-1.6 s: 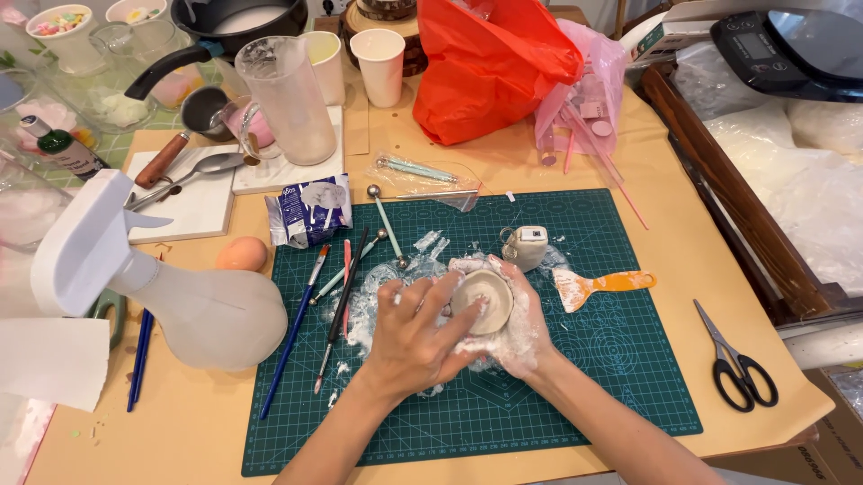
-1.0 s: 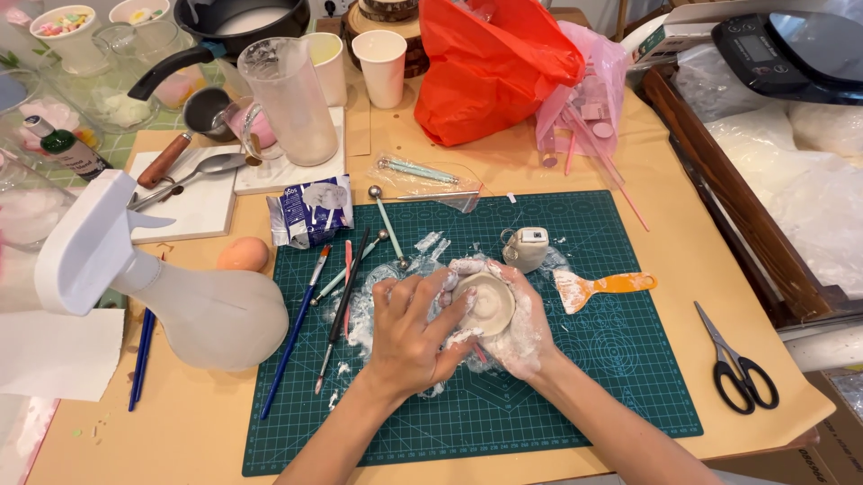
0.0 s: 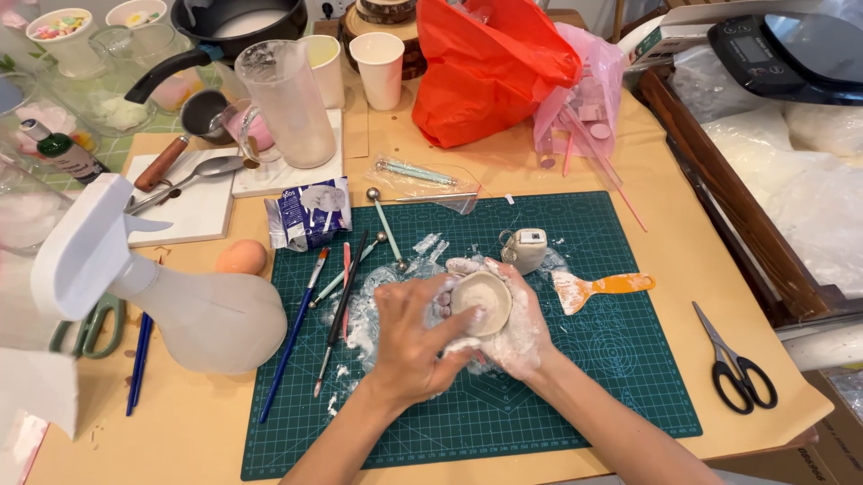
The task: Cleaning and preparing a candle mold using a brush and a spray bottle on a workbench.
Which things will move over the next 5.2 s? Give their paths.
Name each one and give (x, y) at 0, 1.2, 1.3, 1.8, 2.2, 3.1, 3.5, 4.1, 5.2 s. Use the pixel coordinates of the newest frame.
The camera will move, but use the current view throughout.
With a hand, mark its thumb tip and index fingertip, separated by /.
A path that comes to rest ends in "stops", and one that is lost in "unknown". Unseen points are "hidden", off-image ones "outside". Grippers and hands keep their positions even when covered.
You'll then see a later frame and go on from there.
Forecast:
left hand: (479, 350)/(479, 315) (489, 359)/(477, 315) (480, 342)/(476, 303) (477, 339)/(460, 304) (486, 340)/(480, 304) (488, 362)/(481, 318) (466, 326)/(463, 300) (478, 332)/(472, 296) (477, 342)/(474, 315)
right hand: (496, 262)/(455, 267) (493, 262)/(454, 267) (492, 262)/(458, 268) (497, 260)/(459, 264) (490, 269)/(461, 273) (488, 266)/(453, 274) (491, 264)/(457, 269) (510, 263)/(471, 259) (500, 265)/(460, 268)

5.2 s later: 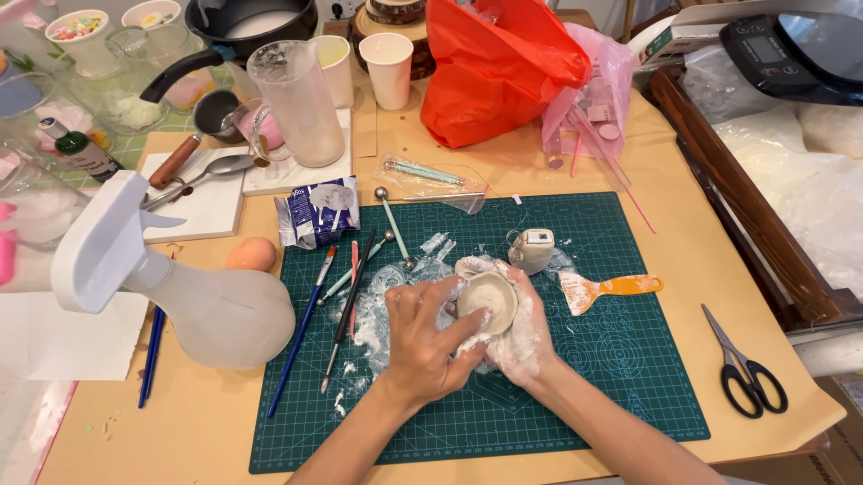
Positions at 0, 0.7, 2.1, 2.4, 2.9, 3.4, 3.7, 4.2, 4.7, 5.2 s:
black-handled paintbrush: (349, 304) (349, 304) (345, 291) (396, 249) (419, 322) (416, 284) (412, 316) (432, 319) (420, 332) (413, 315)
left hand: (484, 340)/(481, 314) (480, 344)/(470, 307) (362, 288)/(346, 297) (431, 260)/(425, 261) (460, 309)/(454, 306) (454, 294)/(451, 284) (459, 309)/(455, 299) (465, 314)/(454, 308) (467, 318)/(457, 313) (455, 325)/(449, 312)

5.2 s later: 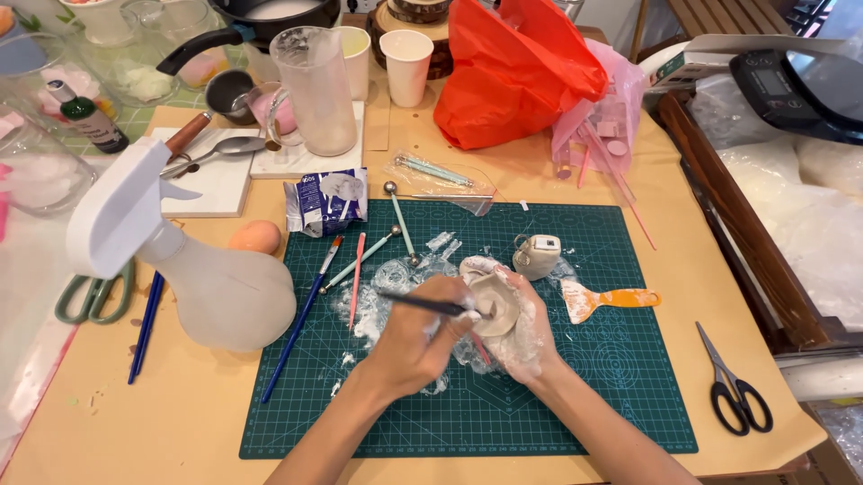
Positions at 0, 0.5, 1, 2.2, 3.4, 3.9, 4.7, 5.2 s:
black-handled paintbrush: (431, 304) (422, 337) (362, 248) (380, 283) stops
left hand: (472, 318)/(466, 305) (471, 322)/(462, 308) (382, 267)/(369, 266) (439, 260)/(432, 241) (409, 262)/(399, 249) (435, 270)/(424, 257) (464, 308)/(479, 291) (463, 309)/(474, 289)
right hand: (506, 270)/(473, 266) (507, 267)/(471, 270) (512, 264)/(472, 266) (490, 260)/(445, 263) (487, 264)/(449, 264) (488, 264)/(455, 267) (497, 260)/(462, 262) (499, 259)/(467, 260)

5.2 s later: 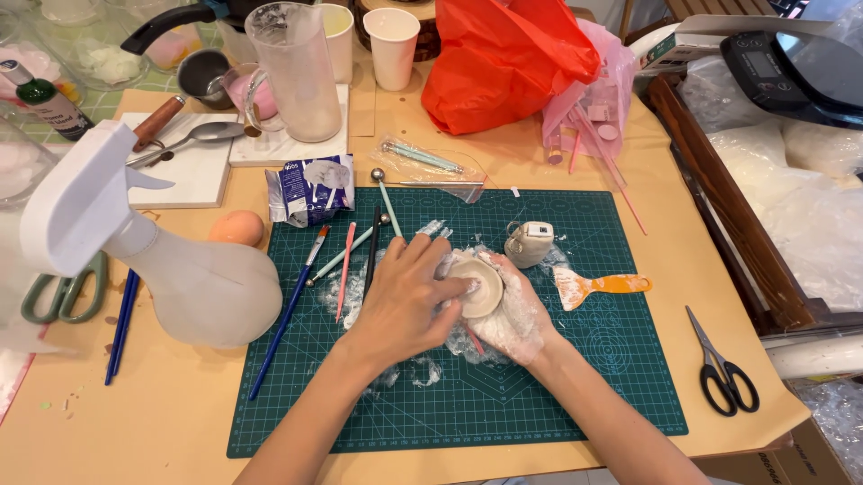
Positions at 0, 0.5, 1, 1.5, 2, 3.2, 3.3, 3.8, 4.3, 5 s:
translucent spray bottle with white trigger: (181, 272) (181, 272) (181, 272) (181, 272) (181, 272) (181, 272) (181, 272) (278, 325) (315, 321) (141, 296)
left hand: (456, 306)/(467, 285) (461, 310)/(469, 288) (467, 300)/(455, 271) (467, 288)/(443, 249) (458, 284)/(435, 242) (202, 273)/outside (157, 258)/outside (393, 268)/(390, 232) (469, 329)/(449, 312) (108, 200)/(89, 176)

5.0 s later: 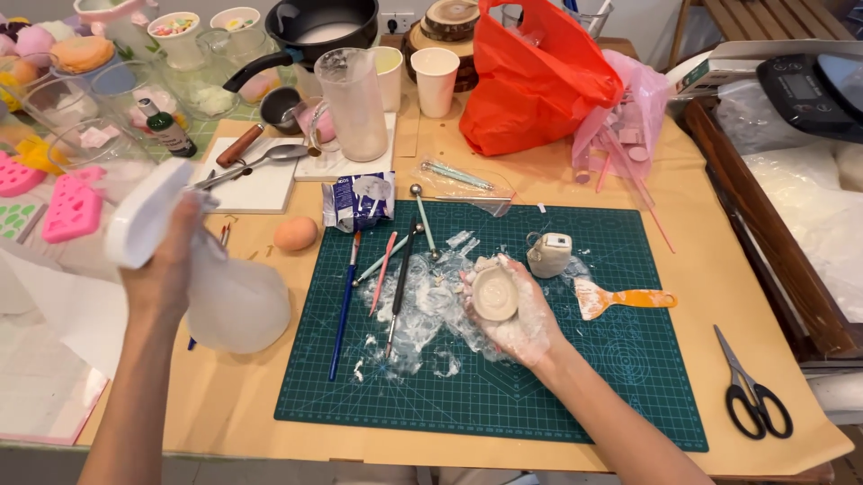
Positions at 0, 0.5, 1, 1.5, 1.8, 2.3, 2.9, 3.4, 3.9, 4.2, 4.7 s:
black-handled paintbrush: (401, 284) (401, 284) (372, 155) (438, 220) (432, 223) (438, 261) (435, 256) (435, 237) (424, 245) (432, 251) (416, 257)
left hand: (191, 201)/(180, 184) (337, 284)/(323, 290) (407, 204)/(396, 209) (455, 227)/(452, 221) (449, 233)/(447, 228) (460, 261)/(460, 258) (456, 262)/(457, 255) (451, 246)/(451, 242) (450, 252)/(449, 246) (455, 261)/(452, 249) (446, 258)/(444, 251)
right hand: (506, 257)/(474, 268) (503, 255)/(478, 262) (512, 252)/(484, 259) stops

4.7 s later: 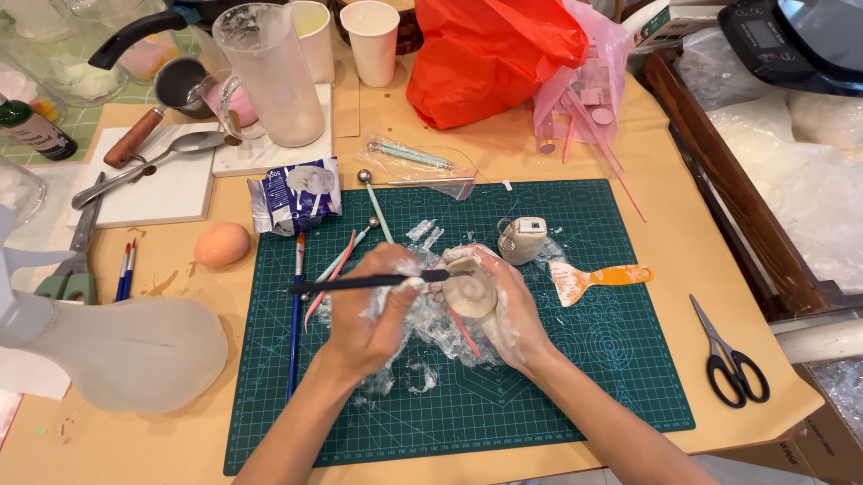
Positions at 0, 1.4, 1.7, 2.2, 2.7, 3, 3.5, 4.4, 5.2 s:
small round beige candle mold: (471, 290) (462, 297) (459, 301) (458, 302) (463, 298) (464, 296) (465, 294) (463, 290) (470, 288)
black-handled paintbrush: (378, 282) (415, 259) (401, 264) (413, 264) (401, 267) (411, 271) (396, 268) (407, 266) (409, 257)
left hand: (415, 279)/(412, 270) (440, 278)/(439, 268) (425, 275)/(422, 266) (436, 273)/(431, 261) (432, 281)/(426, 268) (437, 289)/(431, 276) (423, 277)/(417, 265) (447, 293)/(445, 290) (428, 267)/(425, 261)

